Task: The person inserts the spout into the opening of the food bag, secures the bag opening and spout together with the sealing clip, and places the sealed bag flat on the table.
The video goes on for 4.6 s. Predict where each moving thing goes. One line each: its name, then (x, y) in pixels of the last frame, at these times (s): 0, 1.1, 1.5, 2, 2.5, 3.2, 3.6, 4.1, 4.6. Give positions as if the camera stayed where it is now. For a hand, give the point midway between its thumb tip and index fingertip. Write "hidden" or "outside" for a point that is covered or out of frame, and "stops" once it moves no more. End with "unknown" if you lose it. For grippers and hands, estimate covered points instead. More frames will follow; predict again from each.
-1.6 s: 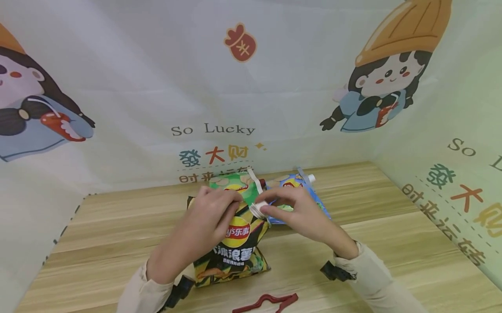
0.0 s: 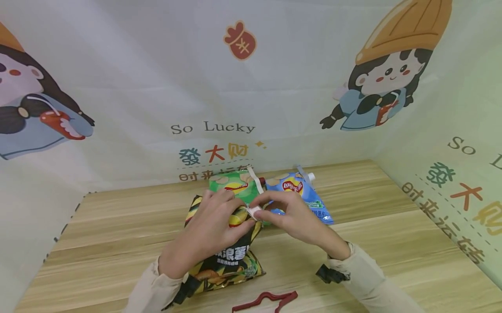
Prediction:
left hand: (244, 212) (249, 208) (242, 200) (240, 217) (243, 208) (246, 210) (243, 210) (239, 206) (238, 205)
right hand: (247, 207) (245, 216) (245, 212) (244, 214) (244, 209) (245, 209) (246, 204) (259, 267) (264, 304)

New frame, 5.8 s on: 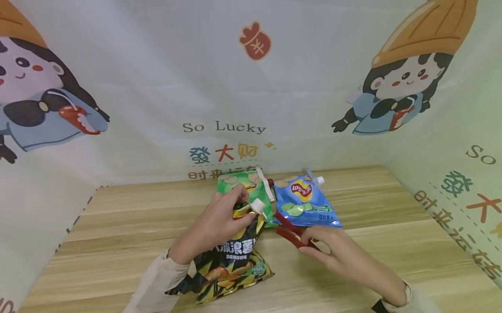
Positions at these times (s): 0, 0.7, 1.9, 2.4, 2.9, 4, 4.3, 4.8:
white capped spout: (257, 206) (260, 205) (268, 213) stops
dark red sealing clip: (293, 234) (260, 214) (262, 215) (261, 216) (260, 215) (259, 213) (260, 213) (263, 217)
left hand: (247, 205) (249, 205) (260, 206) (259, 206) (254, 196) (241, 198) (243, 192) (253, 199)
right hand: (290, 243) (262, 223) (259, 210) (257, 211) (258, 214) (258, 209) stops

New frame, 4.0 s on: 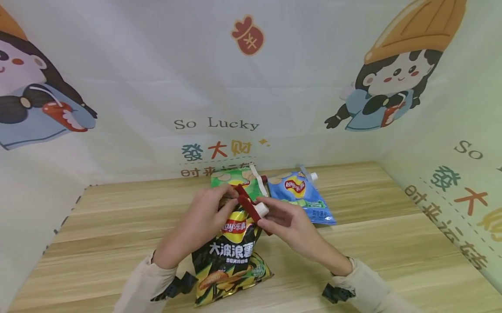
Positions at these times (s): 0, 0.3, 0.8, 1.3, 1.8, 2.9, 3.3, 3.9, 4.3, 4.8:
black and yellow chip bag: (231, 250) (232, 250) (232, 250) (231, 251) (231, 251) (236, 255) (238, 255) (235, 248) (235, 241) (217, 232)
white capped spout: (261, 210) (263, 210) (263, 211) (263, 212) (265, 214) hidden hidden (271, 218) (273, 211) (252, 195)
dark red sealing clip: (253, 210) (254, 211) (256, 215) (257, 216) (255, 214) (257, 211) (258, 209) (258, 213) (259, 207) (237, 192)
left hand: (235, 196) (237, 190) (247, 196) (246, 198) (248, 201) (255, 207) (255, 204) (244, 199) (213, 190) (199, 218)
right hand: (252, 206) (252, 206) (255, 204) (255, 205) (250, 213) (256, 213) (255, 211) (249, 218) (251, 212) (236, 195)

